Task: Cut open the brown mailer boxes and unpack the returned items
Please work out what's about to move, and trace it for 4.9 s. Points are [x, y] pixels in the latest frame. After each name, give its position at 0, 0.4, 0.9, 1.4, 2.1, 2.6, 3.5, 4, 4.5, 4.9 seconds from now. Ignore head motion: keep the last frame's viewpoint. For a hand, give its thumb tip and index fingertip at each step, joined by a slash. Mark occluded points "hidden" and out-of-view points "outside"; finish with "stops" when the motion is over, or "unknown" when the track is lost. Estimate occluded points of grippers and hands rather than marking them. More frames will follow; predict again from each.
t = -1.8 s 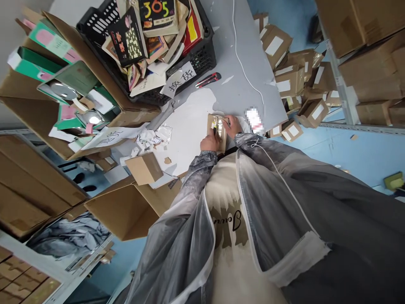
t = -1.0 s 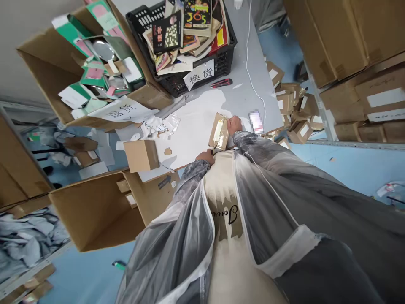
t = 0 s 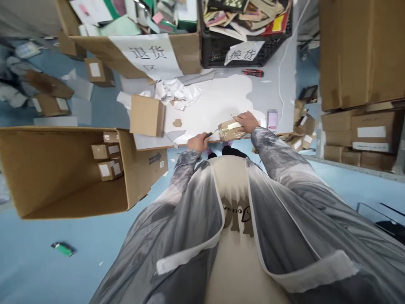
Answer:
taped brown mailer box: [232, 129] [232, 130] [230, 129] [232, 128] [230, 131] [238, 131] [237, 128] [238, 122] [235, 113] [236, 112]
yellow and black utility knife: [210, 134] [213, 132] [215, 136] [218, 139] [216, 132] [218, 138] [218, 136] [214, 130] [214, 122] [214, 115]
left hand: [208, 138]/[206, 137] [211, 137]/[209, 139] [213, 141]/[209, 142] [216, 145]/[211, 145] [214, 135]/[208, 142] [217, 140]/[213, 146] [218, 140]/[211, 143] [213, 134]/[212, 142] unknown
right hand: [233, 130]/[233, 121] [232, 129]/[234, 119] [232, 125]/[234, 118] [235, 115]/[236, 120] [233, 122]/[233, 124] [229, 138]/[223, 140] [228, 139]/[229, 132] [229, 132]/[232, 129] [239, 106]/[238, 110] [234, 116]/[235, 117]

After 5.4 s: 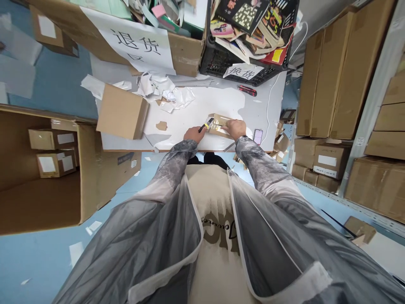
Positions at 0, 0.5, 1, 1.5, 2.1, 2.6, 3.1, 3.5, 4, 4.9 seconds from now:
yellow and black utility knife: [206, 125] [207, 121] [206, 128] [204, 132] [182, 133] [181, 128] [177, 132] stops
green and pink product box: hidden hidden [218, 123] [219, 125] [220, 127] [220, 127] [220, 127] [220, 127] [220, 127] [208, 119]
left hand: [206, 127]/[203, 136] [208, 124]/[204, 134] [205, 132]/[199, 136] [202, 136]/[196, 139] [183, 139]/[180, 139] [182, 140]/[175, 130] [214, 127]/[200, 121] [212, 123]/[199, 125] [201, 120]/[195, 121] [225, 130]/[225, 124]
right hand: [221, 126]/[227, 126] [220, 120]/[222, 112] [218, 119]/[222, 118] [218, 136]/[219, 128] [220, 133]/[221, 138] [230, 132]/[238, 125] [224, 132]/[231, 127] [228, 129]/[228, 128] [234, 127]/[232, 137] [224, 135]/[228, 137]

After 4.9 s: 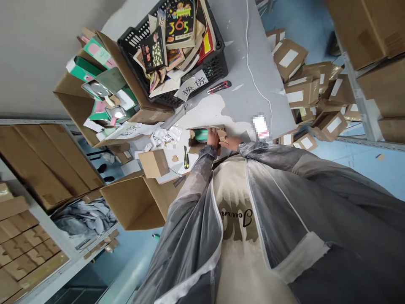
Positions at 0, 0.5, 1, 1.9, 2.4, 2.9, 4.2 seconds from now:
taped brown mailer box: [206, 139] [208, 138] [211, 130] [199, 111] stops
green and pink product box: [202, 135] [212, 132] [188, 142] [222, 142] [184, 147] [205, 131] [205, 131]
light blue bottle with silver cap: hidden hidden hidden hidden [216, 153] [218, 160] [178, 184]
left hand: [220, 137]/[221, 129] [213, 141]/[214, 130] [187, 148]/[171, 146] [206, 172]/[191, 159] [171, 166]/[158, 160] unknown
right hand: [218, 144]/[224, 143] [223, 137]/[226, 144] [222, 127]/[223, 135] [217, 148]/[208, 153] [222, 152]/[223, 153] [223, 154]/[228, 155] [171, 197]/[162, 188]

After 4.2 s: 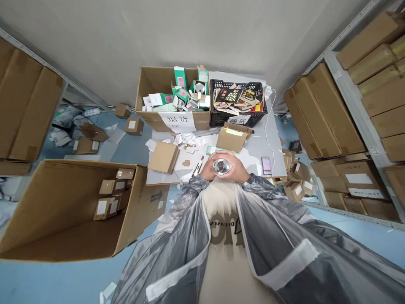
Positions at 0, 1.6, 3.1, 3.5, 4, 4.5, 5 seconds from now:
light blue bottle with silver cap: [221, 166] [231, 148] [265, 138] [252, 135] [257, 137] [246, 149] [214, 154]
left hand: [229, 163]/[223, 158] [249, 158]/[237, 138] unknown
right hand: [214, 174]/[213, 161] [237, 128]/[229, 134] [266, 145]/[266, 131] [262, 132]/[250, 136] [245, 139]/[245, 134] unknown

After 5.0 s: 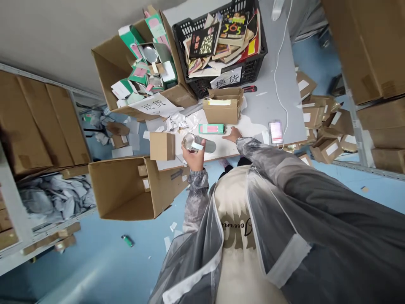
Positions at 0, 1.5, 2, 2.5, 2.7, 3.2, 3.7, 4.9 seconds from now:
green and pink product box: [211, 128] [218, 141] [219, 142] [220, 142] [219, 142] [219, 143] [219, 145] [113, 75]
light blue bottle with silver cap: [192, 144] hidden [216, 141] [218, 141] hidden hidden hidden hidden
right hand: [221, 137]/[227, 129] [218, 147]/[215, 134] unknown

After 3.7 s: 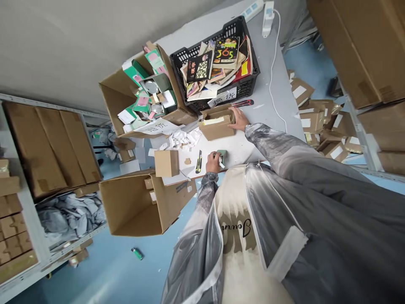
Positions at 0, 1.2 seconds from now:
green and pink product box: [221, 159] [121, 107]
left hand: [216, 165]/[221, 154] [130, 120]/[111, 109]
right hand: [225, 126]/[227, 109] [235, 143]/[232, 137]

